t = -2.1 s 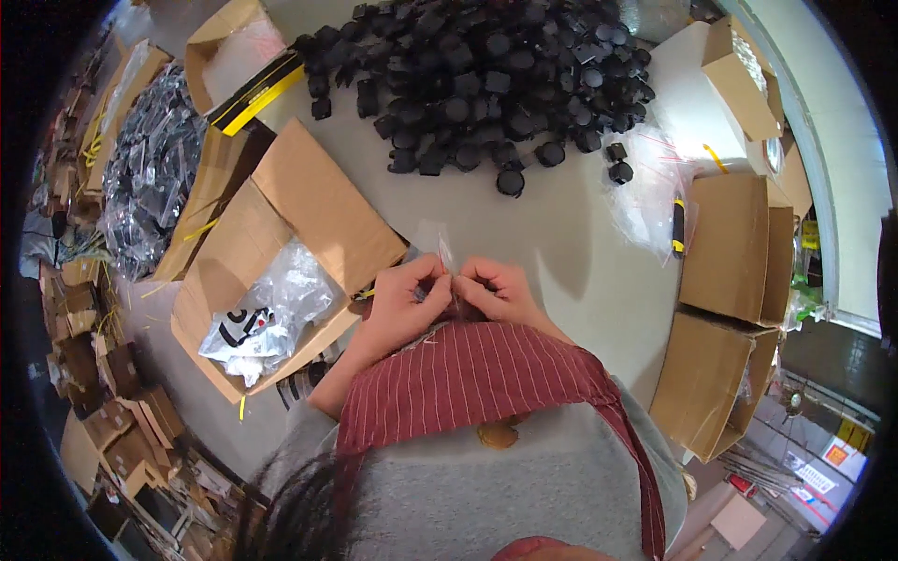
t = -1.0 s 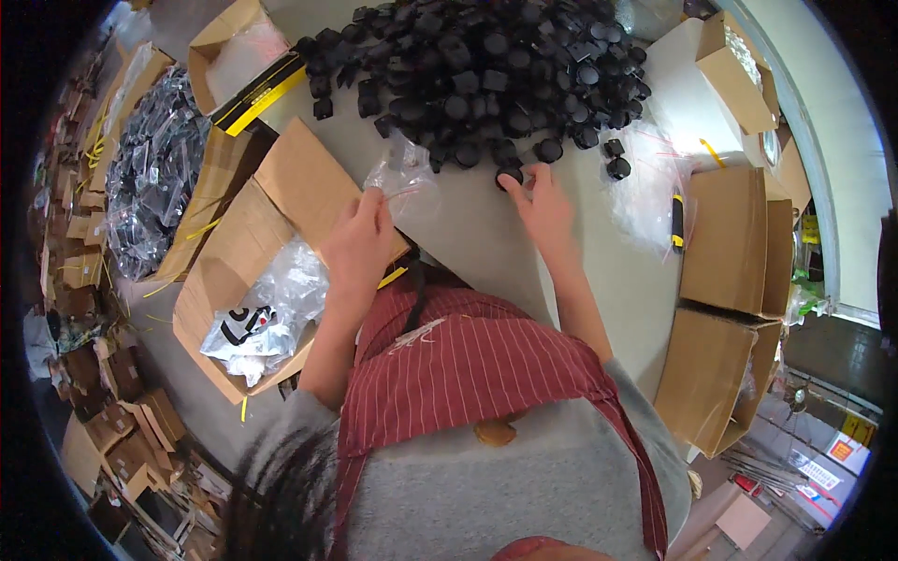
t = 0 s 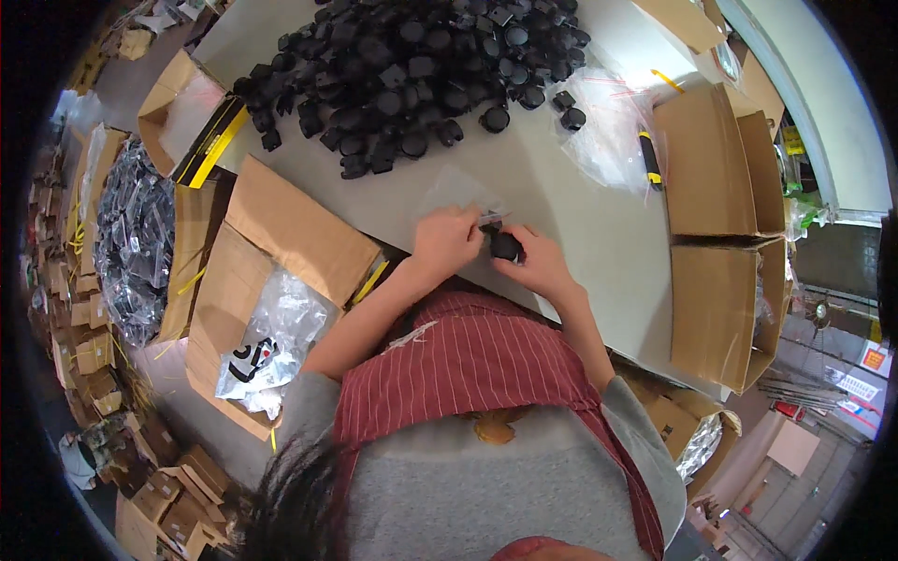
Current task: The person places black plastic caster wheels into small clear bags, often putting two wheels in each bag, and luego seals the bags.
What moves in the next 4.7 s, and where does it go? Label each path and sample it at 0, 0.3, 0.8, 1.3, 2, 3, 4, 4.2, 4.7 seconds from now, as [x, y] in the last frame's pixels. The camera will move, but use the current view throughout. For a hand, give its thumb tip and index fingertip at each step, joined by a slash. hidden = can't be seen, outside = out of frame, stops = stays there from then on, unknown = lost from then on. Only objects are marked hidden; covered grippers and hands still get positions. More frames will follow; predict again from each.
small clear zip bag: [464, 201] [466, 205] [450, 205] [452, 207] [428, 187] [412, 191] [421, 203] [425, 213] [473, 193]
black caster wheel: [502, 243] [494, 226] [478, 220] [454, 208] [431, 207] [408, 199] [413, 190] [414, 191] [463, 172]
black caster wheel: [494, 119] [494, 119] [494, 119] [494, 119] [494, 119] [494, 119] [494, 119] [499, 132] [500, 253]
left hand: [469, 228]/[475, 211] [479, 234]/[487, 208] [461, 231]/[460, 199] [467, 244]/[475, 223] [432, 239]/[426, 228] [434, 242]/[428, 220] [429, 236]/[437, 203] [405, 249]/[411, 213] [454, 229]/[456, 202]
right hand: [502, 262]/[501, 236] [502, 241]/[505, 225] [496, 240]/[499, 231] [462, 234]/[469, 214] [446, 229]/[443, 202] [439, 192]/[453, 199] [484, 151]/[492, 121] [491, 152]/[498, 129] [511, 239]/[488, 224]

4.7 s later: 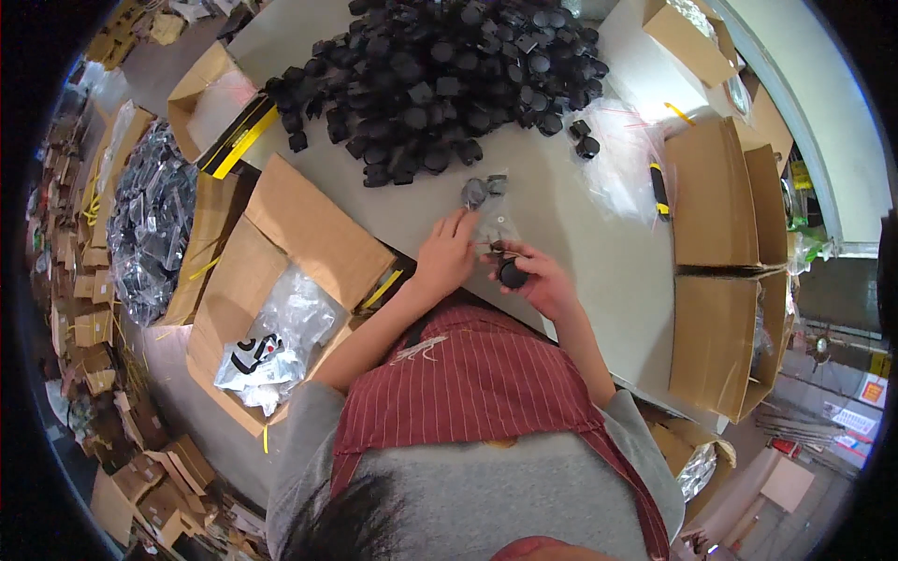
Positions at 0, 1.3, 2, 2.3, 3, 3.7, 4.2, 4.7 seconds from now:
small clear zip bag: [488, 212] [486, 208] [481, 215] [476, 212] [482, 210] [501, 212] [498, 205] [507, 212]
black caster wheel: [481, 191] [484, 192] [475, 200] [473, 199] [478, 194] [501, 194] [496, 184] [503, 187]
black caster wheel: [511, 271] [508, 251] [488, 246] [481, 241] [487, 238] [498, 232] [498, 221] [506, 207]
left hand: [468, 245]/[472, 219] [472, 248]/[464, 249] [474, 260]/[472, 256] [469, 256]/[472, 247] [482, 253]/[482, 224] [477, 244]/[475, 226] [478, 244]/[477, 236] [484, 232]/[486, 215]
right hand: [522, 258]/[501, 243] [534, 248]/[517, 242] [504, 255]/[516, 232] [502, 250]/[512, 229] [495, 255]/[502, 253] [492, 252]/[520, 228] [511, 245]/[519, 242] [524, 258]/[532, 254]

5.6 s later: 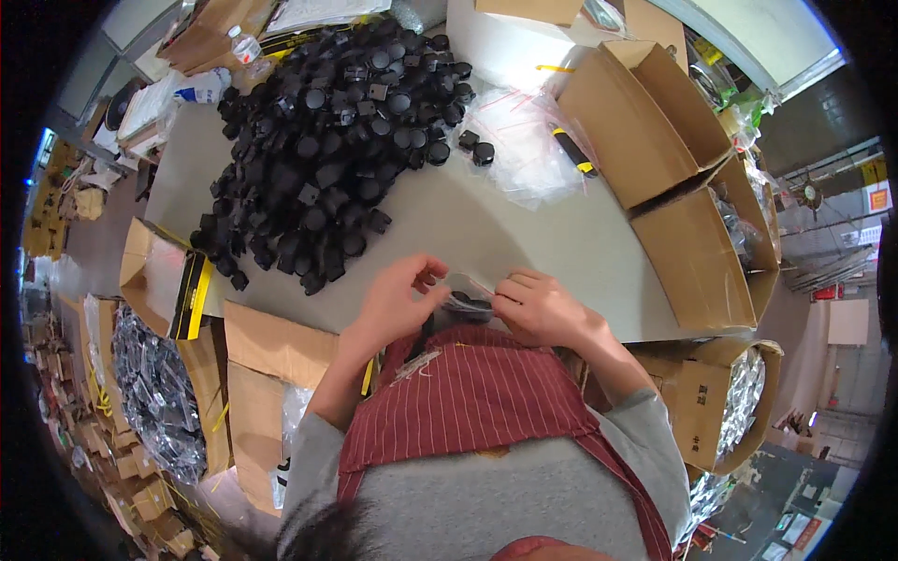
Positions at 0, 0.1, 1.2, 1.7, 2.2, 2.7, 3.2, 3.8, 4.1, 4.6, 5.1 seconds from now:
small clear zip bag: [469, 293] [473, 294] [461, 304] [472, 300] [479, 299] [480, 282] [462, 283] [468, 277] [474, 271] [574, 255] hidden
left hand: [443, 287]/[440, 272] [448, 292]/[448, 274] [455, 289]/[457, 281] [467, 288]/[469, 280] [473, 284]/[473, 280] [462, 265]/[462, 264] [441, 262]/[440, 263] [449, 257]/[447, 260] [442, 246]/[442, 247] [489, 212]/[491, 214] [530, 157]/[533, 171]
right hand: [510, 317]/[503, 309] [516, 315]/[513, 305] [471, 290]/[472, 284] [483, 295]/[488, 287] [488, 298]/[492, 289] [505, 282]/[506, 273] [490, 292]/[494, 283] [490, 283]/[492, 277] [510, 283]/[512, 277] [616, 244]/[614, 242] [675, 240]/[671, 233]

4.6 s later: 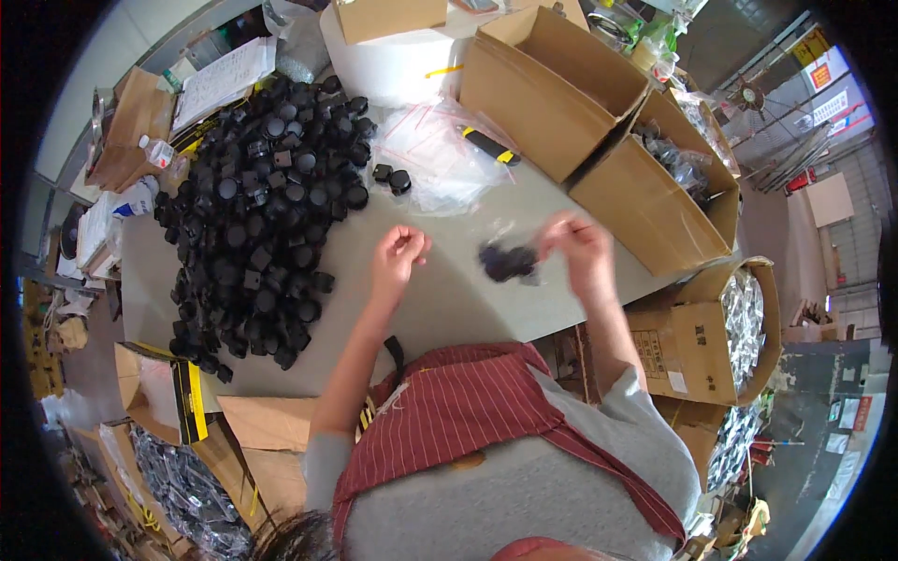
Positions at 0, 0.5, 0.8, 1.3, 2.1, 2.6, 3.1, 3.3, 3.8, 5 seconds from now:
small clear zip bag: hidden hidden hidden hidden hidden [454, 190] [443, 243] [415, 269] [388, 320] [348, 299]
black and yellow utility knife: [490, 146] [490, 146] [490, 146] [490, 146] [493, 146] [477, 159] [485, 162] stops
left hand: [422, 239]/[426, 239] [450, 169]/[458, 180] [453, 204]/[450, 193] [418, 233]/[408, 209] [454, 196]/[445, 168] [450, 184]/[441, 160] [414, 283]/[447, 262] [391, 308]/[419, 287] [359, 340]/[355, 321] [383, 318]/[370, 316]
right hand: [550, 232]/[548, 229] [616, 202]/[611, 196] [499, 212]/[485, 223] [492, 175]/[499, 170] [499, 167]/[508, 150] [475, 179]/[495, 162] [477, 172]/[443, 216] [442, 252]/[438, 248] [418, 314]/[425, 315] [390, 295]/[370, 282]

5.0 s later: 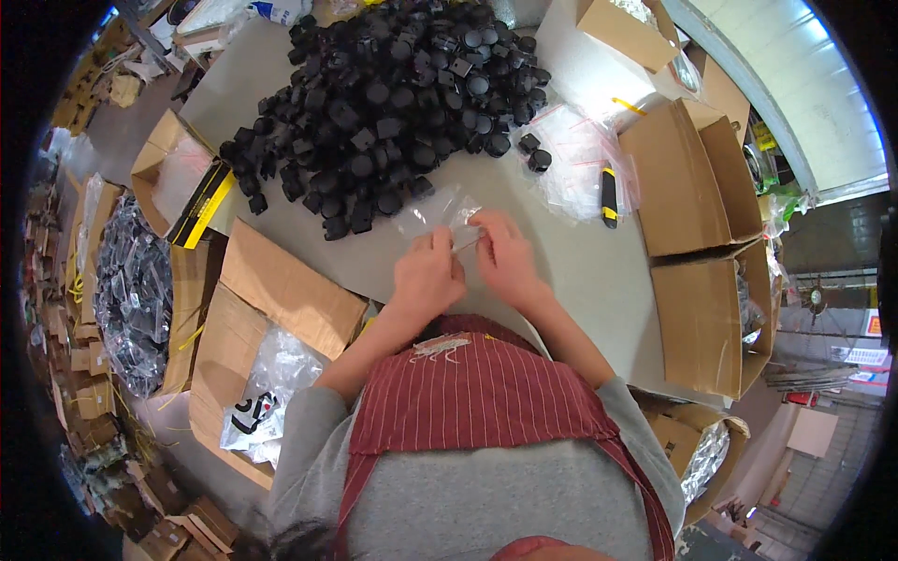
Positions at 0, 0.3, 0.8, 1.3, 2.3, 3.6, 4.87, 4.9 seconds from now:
small clear zip bag: [439, 219] [409, 191] [387, 206] [440, 221] [438, 230] [432, 241] [430, 237] [428, 235]
black caster wheel: [536, 154] [536, 154] [511, 219] [501, 251] [484, 255] [448, 239] [424, 227] [422, 225]
left hand: [454, 257]/[446, 247] [417, 234]/[409, 228] [401, 246]/[410, 222] [456, 258]/[461, 222] [468, 263]/[479, 238] [467, 277]/[483, 247] [441, 282]/[436, 275] [437, 281]/[432, 273]
right hand: [479, 242]/[474, 218] [489, 203]/[493, 177] [520, 225]/[505, 213] [488, 265]/[512, 230] [481, 272]/[488, 241] [468, 274]/[459, 276] [432, 249]/[440, 235] [432, 247]/[440, 232]

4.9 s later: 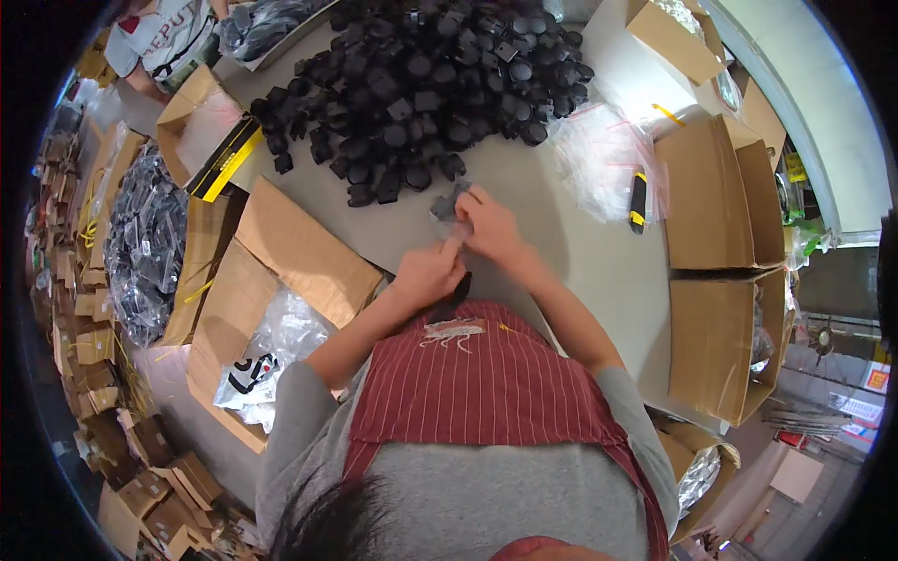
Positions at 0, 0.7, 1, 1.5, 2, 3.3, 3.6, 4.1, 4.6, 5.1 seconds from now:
small clear zip bag: [453, 215] [468, 229] [472, 221] [476, 222] [483, 224] [502, 230] [505, 272] [504, 274] [500, 288] [574, 267]
black caster wheel: [449, 203] [469, 210] [474, 210] [476, 211] [479, 210] hidden hidden hidden hidden hidden
black caster wheel: [532, 133] [513, 191] [517, 264] [499, 259] [501, 245] hidden hidden hidden hidden hidden
left hand: [457, 262]/[453, 254] [451, 256]/[450, 252] [475, 257]/[476, 244] [481, 259]/[486, 225] [481, 260]/[487, 231] [483, 249]/[482, 223] [492, 243]/[491, 237] [492, 258]/[496, 251] [494, 265]/[500, 263] [490, 208]/[487, 210]
right hand: [456, 228]/[465, 214] [521, 190]/[515, 194] [526, 266]/[514, 258] [500, 281]/[500, 245] [494, 266]/[512, 242] [536, 236]/[544, 238] [544, 254]/[537, 250] [536, 272]/[543, 259] [507, 270]/[511, 261] [607, 290]/[612, 288]

